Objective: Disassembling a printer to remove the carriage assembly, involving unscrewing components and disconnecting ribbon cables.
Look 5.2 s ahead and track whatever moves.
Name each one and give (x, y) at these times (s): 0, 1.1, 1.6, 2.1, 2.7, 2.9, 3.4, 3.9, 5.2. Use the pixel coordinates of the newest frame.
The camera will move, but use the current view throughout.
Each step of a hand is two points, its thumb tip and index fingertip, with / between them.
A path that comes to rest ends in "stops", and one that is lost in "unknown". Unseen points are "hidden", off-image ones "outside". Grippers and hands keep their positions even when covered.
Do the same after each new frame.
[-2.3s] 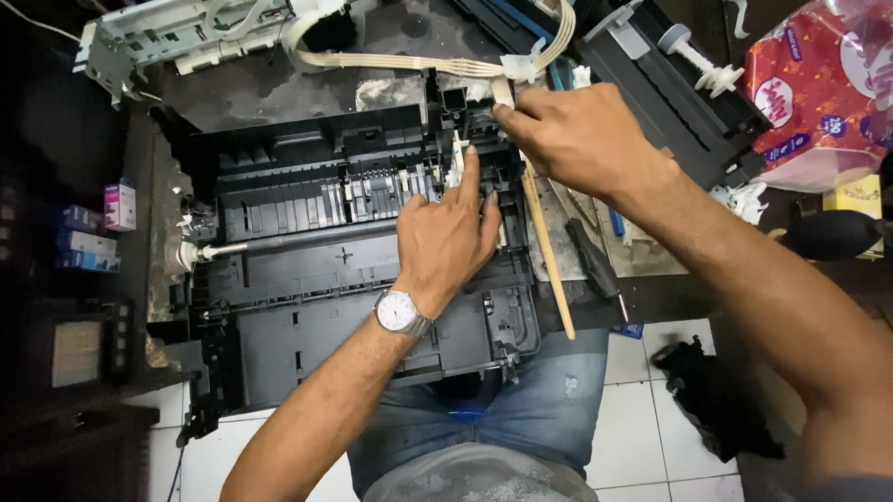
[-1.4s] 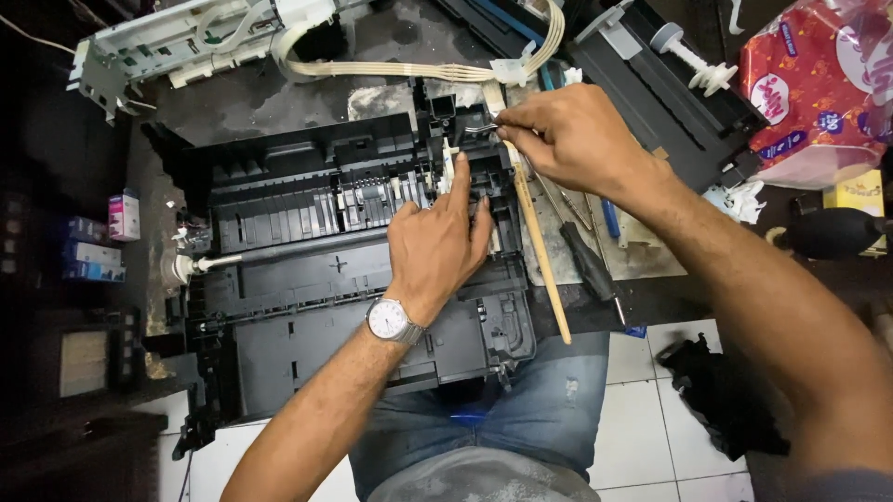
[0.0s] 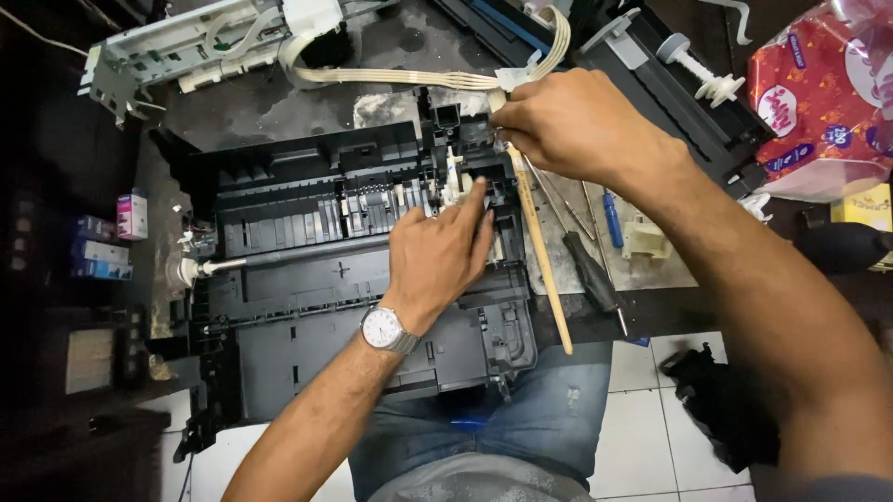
metal tweezers: (497, 137) (632, 236) (586, 257) (568, 235) (564, 271) stops
left hand: (492, 216)/(485, 177) (389, 384)/(377, 391) (391, 406)/(388, 414) (384, 404)/(376, 405) (151, 488)/(108, 483) (137, 446)/(79, 428) (105, 444)/(124, 397) (92, 475)/(109, 412) (138, 447)/(141, 403)
right hand: (509, 132)/(511, 131) (638, 252)/(637, 247) (576, 261)/(584, 253) (561, 250)/(579, 238) (497, 378)/(538, 298) (492, 375)/(523, 302) (491, 378)/(521, 299) (494, 378)/(519, 305) (500, 347)/(517, 290)

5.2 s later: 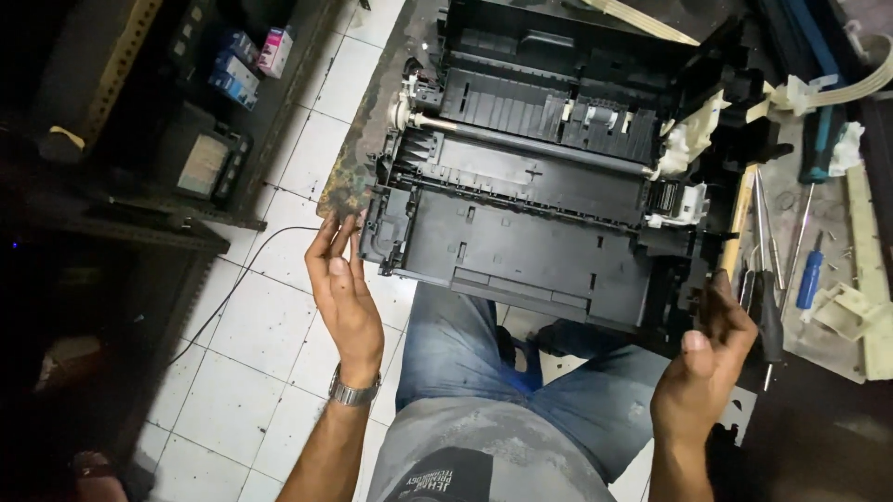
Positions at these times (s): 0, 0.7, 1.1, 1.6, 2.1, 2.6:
left hand: (336, 261)/(334, 224) (324, 259)/(329, 222) (291, 230)/(279, 197) outside outside outside
right hand: (692, 337)/(721, 295) (689, 335)/(718, 292) (685, 334)/(716, 293) (688, 333)/(735, 289) (672, 334)/(708, 291) (662, 339)/(696, 291)

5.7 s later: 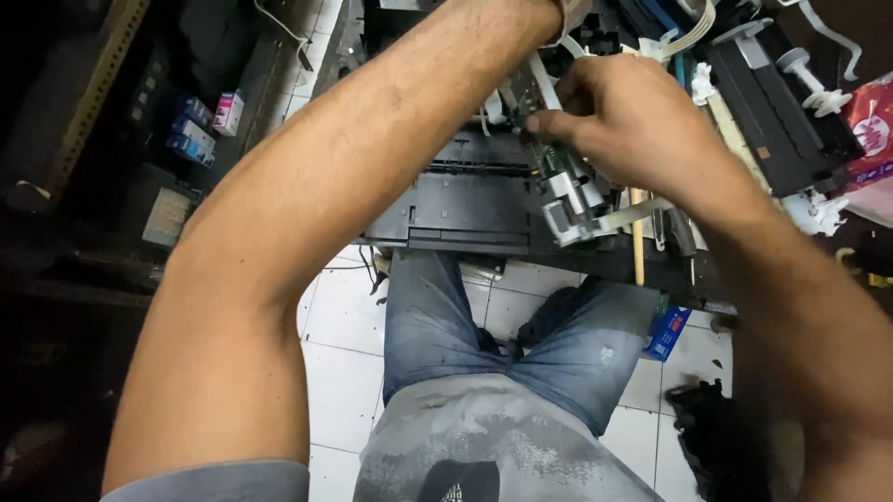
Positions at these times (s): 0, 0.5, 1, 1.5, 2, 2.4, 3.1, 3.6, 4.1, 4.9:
metal printer carriage assembly with green circuit board: (537, 119) (551, 71) (508, 108) (494, 128) (500, 114) (498, 105) (487, 135) (495, 120) (484, 117) (488, 117)
right hand: (534, 121)/(556, 106) (608, 76)/(613, 75) (613, 113)/(609, 115) (598, 123)/(592, 117) (604, 99)/(594, 100) (610, 100)/(598, 91) (589, 137)/(587, 128) (589, 118)/(582, 105) (593, 115)/(586, 105) (593, 111)/(586, 103)

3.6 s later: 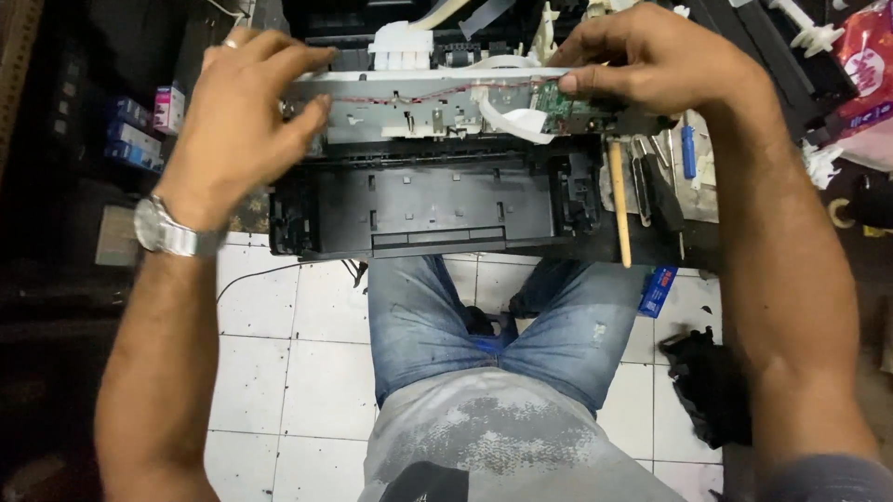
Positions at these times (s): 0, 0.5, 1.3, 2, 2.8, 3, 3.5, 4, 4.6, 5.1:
metal printer carriage assembly with green circuit board: (460, 102) (448, 97) (453, 95) (458, 71) (461, 73) (463, 73) (463, 77) (462, 73) stops
left hand: (327, 102)/(332, 57) (451, 158)/(442, 157) (520, 187)/(481, 131) (452, 142)/(445, 111) (459, 98)/(446, 98) (459, 94)/(435, 96) (467, 120)/(470, 95) (480, 105)/(472, 100) (444, 111)/(442, 87) (473, 144)/(464, 119)
right hand: (568, 88)/(558, 71) (571, 82)/(562, 70) (571, 78)/(562, 67) (573, 56)/(559, 46) (571, 57)/(556, 43) (571, 56)/(556, 42) (567, 53)/(554, 41) (564, 48)/(549, 40) (559, 44)/(542, 36) (556, 51)/(529, 38)

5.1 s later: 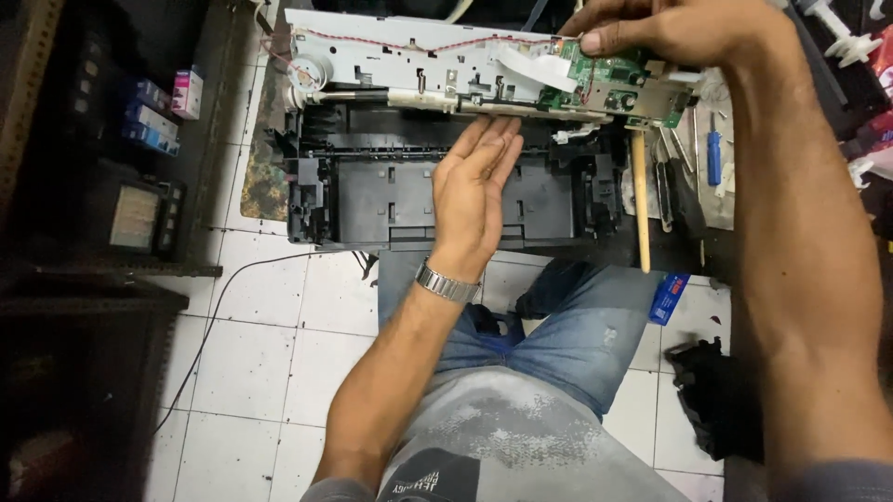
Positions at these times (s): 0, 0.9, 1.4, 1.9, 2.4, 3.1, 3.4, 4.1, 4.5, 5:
left hand: (497, 140)/(487, 114) (493, 109)/(500, 107) (494, 96)/(495, 100) (493, 98)/(498, 100) (494, 100)/(498, 99) (481, 94)/(492, 97) (496, 101)/(498, 101) (495, 99)/(498, 100) (492, 103)/(497, 104) (494, 97)/(496, 97)

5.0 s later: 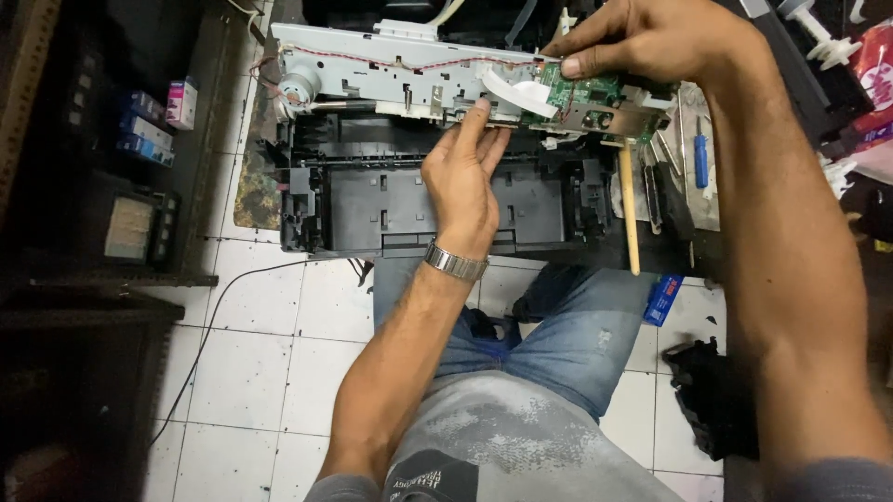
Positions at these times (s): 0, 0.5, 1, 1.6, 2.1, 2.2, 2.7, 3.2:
metal printer carriage assembly with green circuit board: (467, 79) (467, 81) (463, 82) (465, 87) (466, 87) (466, 86) (468, 72) (441, 17)
left hand: (482, 107)/(485, 107) (479, 110)/(485, 106) (478, 111)/(483, 110) (470, 117)/(480, 120) (471, 119)/(478, 126) (470, 119)/(477, 125) (470, 111)/(483, 117) (454, 62)/(483, 44)
right hand: (568, 73)/(547, 60) (568, 76)/(548, 59) (566, 78)/(548, 60) (565, 81)/(546, 58) (566, 79)/(546, 57) (565, 79)/(546, 57) (568, 68)/(552, 46) (545, 78)/(540, 47)

